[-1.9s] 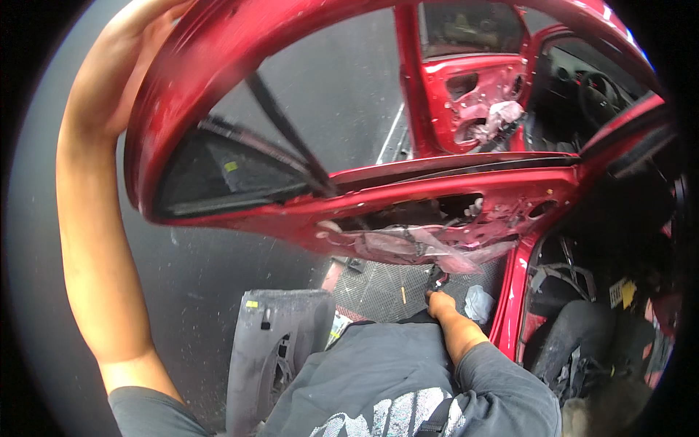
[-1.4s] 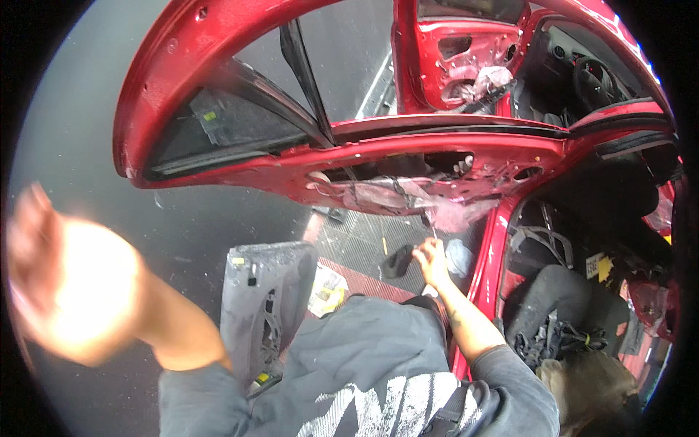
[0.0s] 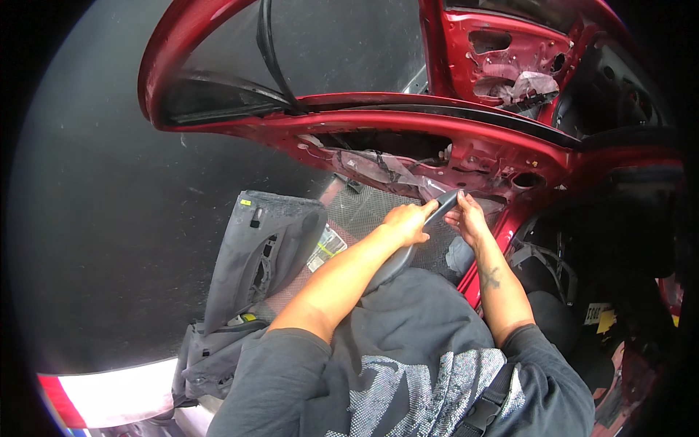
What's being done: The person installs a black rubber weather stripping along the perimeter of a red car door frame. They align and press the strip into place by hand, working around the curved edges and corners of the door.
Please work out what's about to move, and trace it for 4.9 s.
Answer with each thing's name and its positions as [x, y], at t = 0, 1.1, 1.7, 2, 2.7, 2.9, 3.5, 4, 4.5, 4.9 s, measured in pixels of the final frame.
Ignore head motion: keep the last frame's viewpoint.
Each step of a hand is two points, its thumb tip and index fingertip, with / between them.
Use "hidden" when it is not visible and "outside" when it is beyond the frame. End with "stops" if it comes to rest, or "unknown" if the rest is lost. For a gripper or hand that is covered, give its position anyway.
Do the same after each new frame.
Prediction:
left hand: [425, 238]/[433, 206] [420, 245]/[428, 215] [419, 246]/[428, 217] [418, 247]/[427, 218] stops
right hand: [460, 191]/[453, 196] [455, 201]/[449, 206] [454, 202]/[448, 206] [454, 202]/[447, 207] [456, 204]/[448, 208] [456, 204]/[449, 209] [456, 206]/[449, 212] stops

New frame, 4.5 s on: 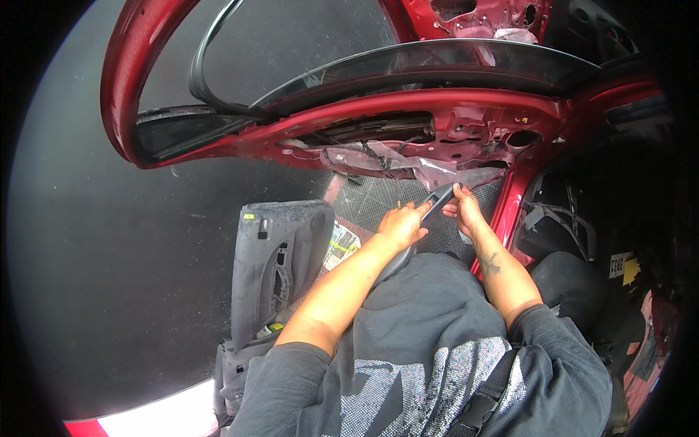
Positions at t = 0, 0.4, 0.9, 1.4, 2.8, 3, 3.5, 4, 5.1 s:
black rubber weather strip: [199, 60] [199, 60] [199, 60] [199, 60] [242, 36] [237, 28] [222, 71] [210, 77] [275, 8]
gray armrest with window switch: [421, 219] [420, 220] [422, 220] [421, 221] [440, 206] stops
left hand: [424, 233]/[428, 203] [423, 234]/[428, 203] [424, 235]/[429, 204] [425, 236]/[430, 207] [226, 122]/[234, 111] [222, 117]/[229, 112] [237, 106]/[228, 109] [243, 113]/[239, 112] [240, 116]/[231, 109]
right hand: [455, 184]/[449, 189] [455, 185]/[448, 190] [455, 186]/[449, 191] [456, 188]/[449, 192] [445, 244]/[449, 236] [440, 239]/[446, 232] [335, 120]/[348, 112] [391, 52]/[404, 44] [528, 180]/[526, 184]

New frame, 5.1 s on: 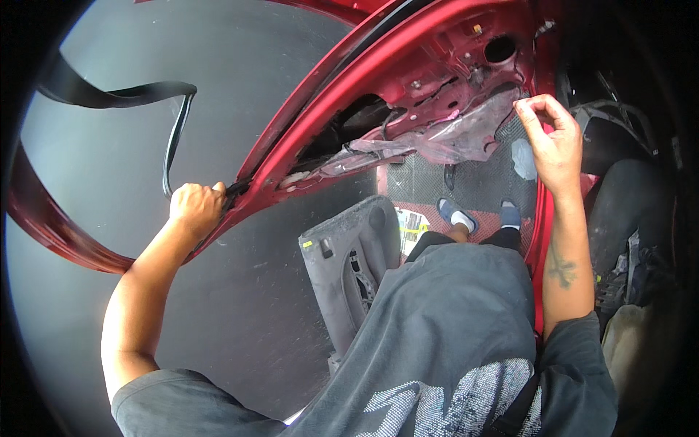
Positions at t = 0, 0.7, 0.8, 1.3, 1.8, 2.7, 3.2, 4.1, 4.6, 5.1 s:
black rubber weather strip: [188, 98] [171, 92] [169, 90] [171, 85] [183, 85] [125, 140] [145, 118] [129, 131] [127, 131] [133, 123]
left hand: [220, 200]/[211, 198] [214, 200]/[213, 194] [215, 199]/[214, 194] [223, 194]/[222, 189] [237, 191]/[226, 191] [232, 189]/[226, 187] [223, 191]/[196, 199] [220, 199]/[205, 205] stops
right hand: [520, 105]/[521, 110] [454, 156]/[458, 159] [450, 157]/[455, 160] [443, 150]/[447, 151] [444, 155]/[449, 158] [464, 162]/[469, 166] [477, 163]/[482, 168] [465, 172]/[468, 177] [446, 162]/[450, 165] [455, 159]/[458, 162]

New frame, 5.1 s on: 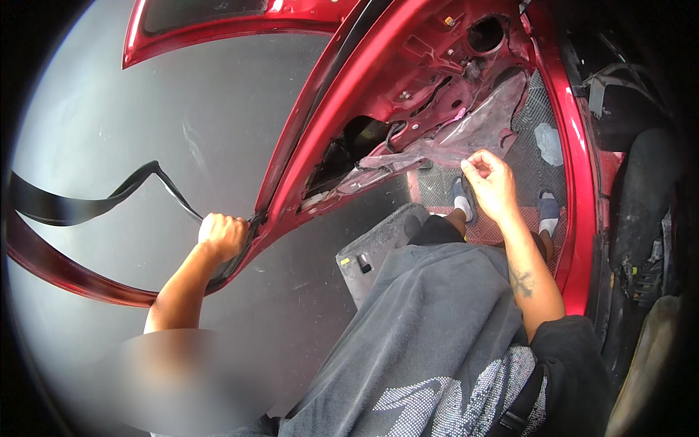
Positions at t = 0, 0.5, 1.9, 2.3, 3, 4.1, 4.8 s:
black rubber weather strip: [156, 168] [157, 167] [156, 171] [145, 195] [144, 202] [145, 202] [155, 188]
translucent plastic door liner sheet: [473, 135] [473, 135] [473, 135] [473, 135] hidden [431, 157] [442, 150]
right hand: [463, 164]/[467, 167] [452, 169]/[457, 170] [450, 178]/[454, 179] [425, 184]/[429, 176] [402, 182]/[400, 173] [415, 189]/[416, 168] [452, 170]/[455, 156]

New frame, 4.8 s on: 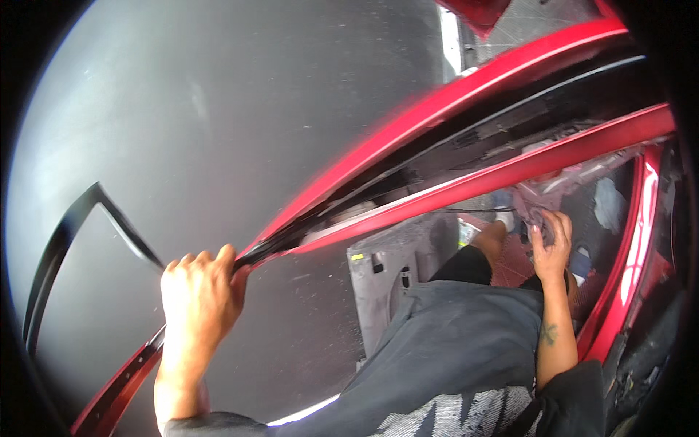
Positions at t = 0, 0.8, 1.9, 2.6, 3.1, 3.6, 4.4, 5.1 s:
black rubber weather strip: [99, 193] [94, 223] [95, 221] [110, 288] [110, 268] [97, 264] [99, 225] [99, 225]
gray armrest with window switch: hidden hidden hidden hidden hidden hidden [523, 213] [496, 278]
translucent plastic door liner sheet: [537, 200] [537, 202] [550, 215] stops
left hand: [239, 271]/[223, 272] [234, 266]/[226, 270] [246, 273]/[225, 277] [203, 309]/[208, 292] [221, 301]/[218, 276] [241, 289]/[229, 258] [373, 327]/[374, 315] [461, 298]/[465, 276]
right hand: [537, 227]/[546, 211] [529, 246]/[537, 228] [459, 267]/[463, 256] [285, 333]/[263, 311] [289, 310]/[251, 264] [465, 300]/[462, 297] [516, 223]/[538, 208] [555, 247]/[535, 247]

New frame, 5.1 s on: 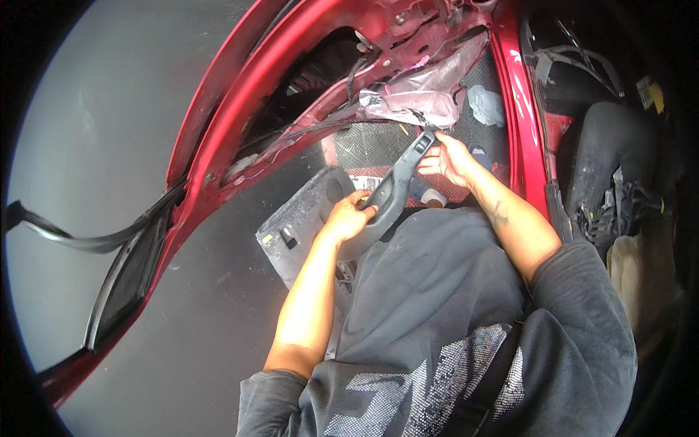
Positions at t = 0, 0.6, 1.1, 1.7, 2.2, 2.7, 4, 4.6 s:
gray armrest with window switch: [398, 181] [410, 188] [418, 189] [417, 191] [419, 192] [423, 187] stops
left hand: [375, 211]/[369, 194] [383, 220]/[381, 199] [392, 225]/[388, 204] [395, 224]/[388, 206] [397, 225]/[389, 207] [400, 221]/[392, 203] stops
right hand: [437, 133]/[421, 143] [434, 143]/[434, 145] [439, 147]/[425, 151] [440, 148]/[425, 154] [440, 149]/[425, 155] [447, 143]/[429, 147] [440, 145]/[431, 144] [439, 142]/[432, 142]

